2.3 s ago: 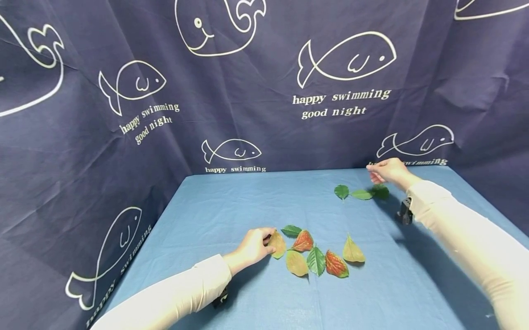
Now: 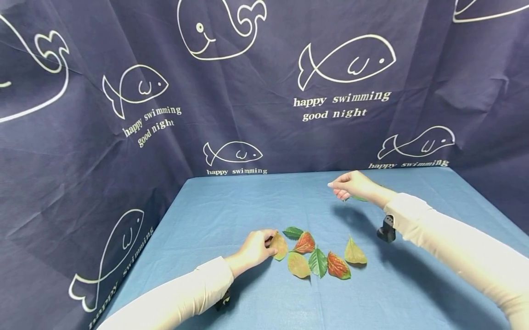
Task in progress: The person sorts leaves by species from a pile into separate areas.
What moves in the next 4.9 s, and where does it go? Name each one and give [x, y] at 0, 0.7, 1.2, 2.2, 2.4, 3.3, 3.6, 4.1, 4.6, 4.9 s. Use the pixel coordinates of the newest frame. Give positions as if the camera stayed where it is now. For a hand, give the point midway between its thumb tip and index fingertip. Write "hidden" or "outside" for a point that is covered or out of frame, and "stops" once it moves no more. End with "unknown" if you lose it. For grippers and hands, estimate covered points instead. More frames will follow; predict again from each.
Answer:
small dark green leaf: [293, 233] [293, 233] [293, 233] [293, 233] [291, 233] [294, 231] [297, 227] [300, 221] [306, 216] [310, 215]
right hand: [335, 187] [320, 195] [309, 202] [299, 224] [300, 230] [304, 230] [307, 223] [309, 219] [316, 213] [319, 211]

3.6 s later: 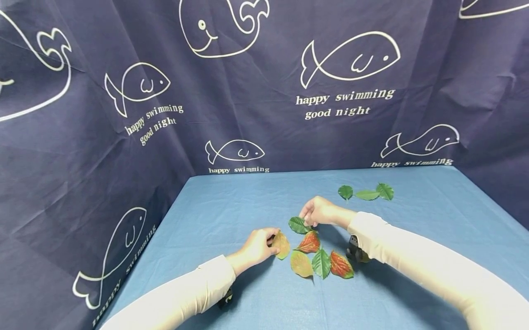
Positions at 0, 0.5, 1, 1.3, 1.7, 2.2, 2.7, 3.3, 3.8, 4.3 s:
small dark green leaf: [299, 225] [302, 220] [308, 215] [312, 214] [319, 213] [327, 212] [333, 210] [339, 208] stops
right hand: [310, 222] [312, 218] [318, 212] [322, 210] [329, 208] [337, 206] [344, 204] [350, 200] [351, 198] [354, 199]

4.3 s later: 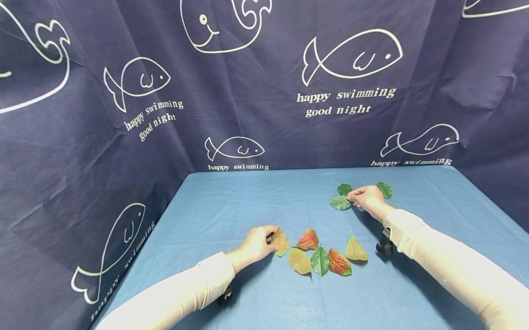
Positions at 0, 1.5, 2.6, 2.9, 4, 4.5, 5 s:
red leaf with tan underside: [339, 262] [339, 262] [339, 262] [339, 262] [345, 267] [347, 265] [349, 266]
right hand: [354, 198] [355, 197] [319, 232] [317, 242] [324, 258] [325, 251] [331, 254]

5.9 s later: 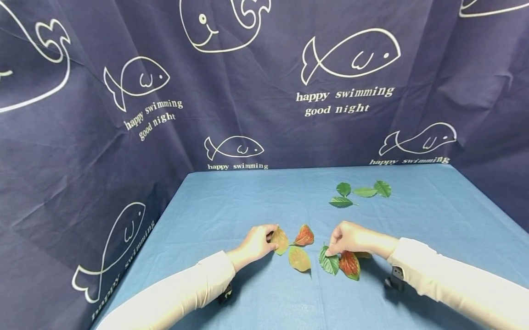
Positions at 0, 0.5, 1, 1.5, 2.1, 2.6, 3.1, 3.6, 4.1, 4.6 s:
large green veined leaf: [328, 261] [328, 258] [328, 244] [335, 232] [344, 222] [359, 218] [369, 215] [383, 210] [390, 207] [391, 204]
right hand: [336, 256] [337, 258] [332, 243] [338, 233] [349, 224] [364, 217] [375, 215] [392, 209] [400, 205] [401, 202]

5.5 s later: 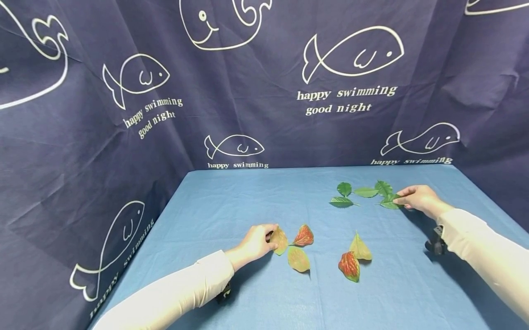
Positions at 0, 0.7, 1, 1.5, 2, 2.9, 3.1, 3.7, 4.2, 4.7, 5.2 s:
right hand: [403, 199] [403, 197] [404, 200] [403, 202] [405, 204] [413, 203] [415, 200] [402, 205] [376, 218] [363, 229] [359, 239]

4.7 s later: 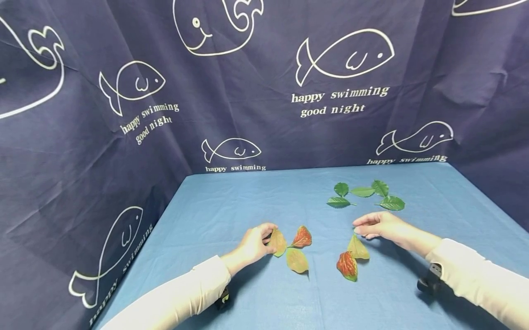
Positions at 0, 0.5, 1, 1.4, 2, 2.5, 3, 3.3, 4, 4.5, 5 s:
pointed yellow leaf: [358, 248] [359, 251] [358, 248] [351, 235] [340, 223] [326, 209] [319, 195] [315, 186] [310, 185] stops
red leaf with tan underside: [347, 266] [347, 266] [347, 266] [342, 257] [333, 264] stops
right hand: [360, 229] [356, 238] [361, 239] [357, 227] [347, 215] [333, 200] [325, 186] [320, 175] [315, 176] stops

